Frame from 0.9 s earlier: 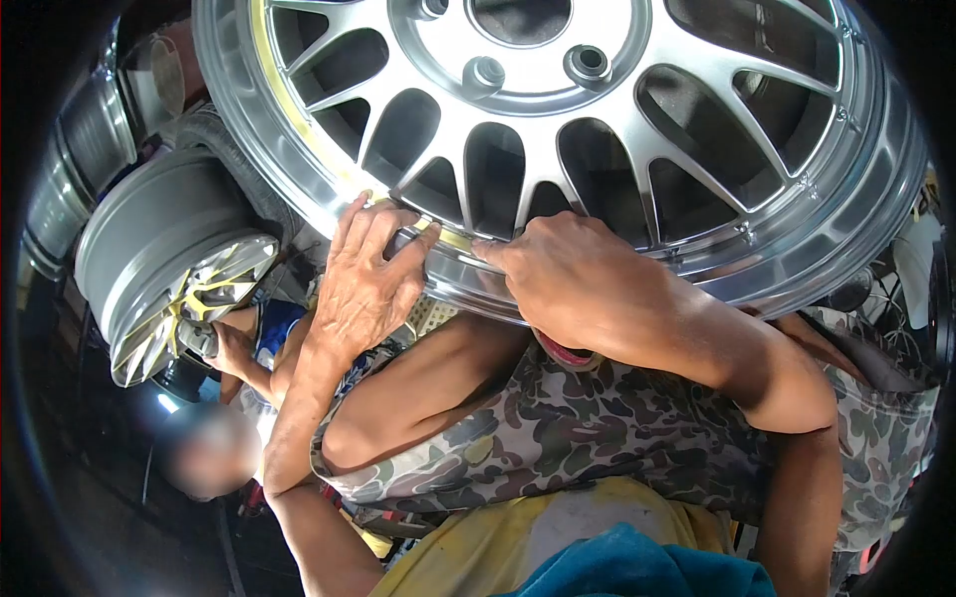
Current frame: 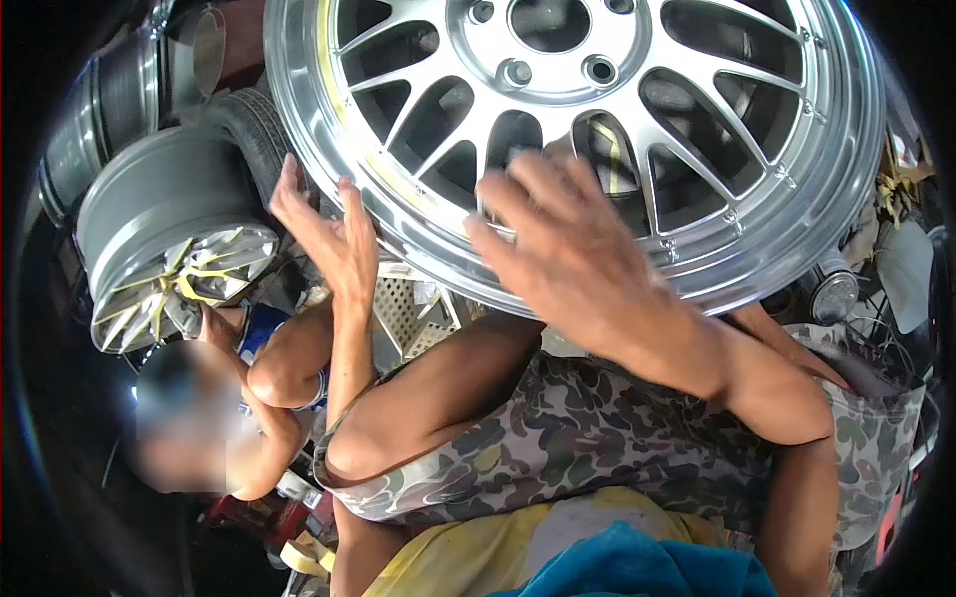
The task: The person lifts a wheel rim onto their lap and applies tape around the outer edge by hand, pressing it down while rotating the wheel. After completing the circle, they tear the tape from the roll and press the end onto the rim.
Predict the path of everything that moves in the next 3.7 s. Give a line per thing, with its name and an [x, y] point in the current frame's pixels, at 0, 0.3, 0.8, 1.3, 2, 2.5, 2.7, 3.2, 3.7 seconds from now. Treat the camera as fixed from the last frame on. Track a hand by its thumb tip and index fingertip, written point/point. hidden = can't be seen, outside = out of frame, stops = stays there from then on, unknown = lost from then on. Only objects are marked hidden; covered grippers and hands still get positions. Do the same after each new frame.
silver mesh-spoke wheel rim: [556, 67] [542, 60] [548, 42] [576, 39] [578, 23] stops
roll of yellow masking tape: [524, 306] [504, 292] stops
left hand: [346, 175]/[308, 153] [371, 185]/[360, 172] [367, 171]/[352, 158] [330, 96]/[325, 79] [278, 479]/[288, 457] [337, 502]/[340, 474] [336, 495]/[339, 468] [342, 498]/[342, 470] [361, 519]/[359, 505]

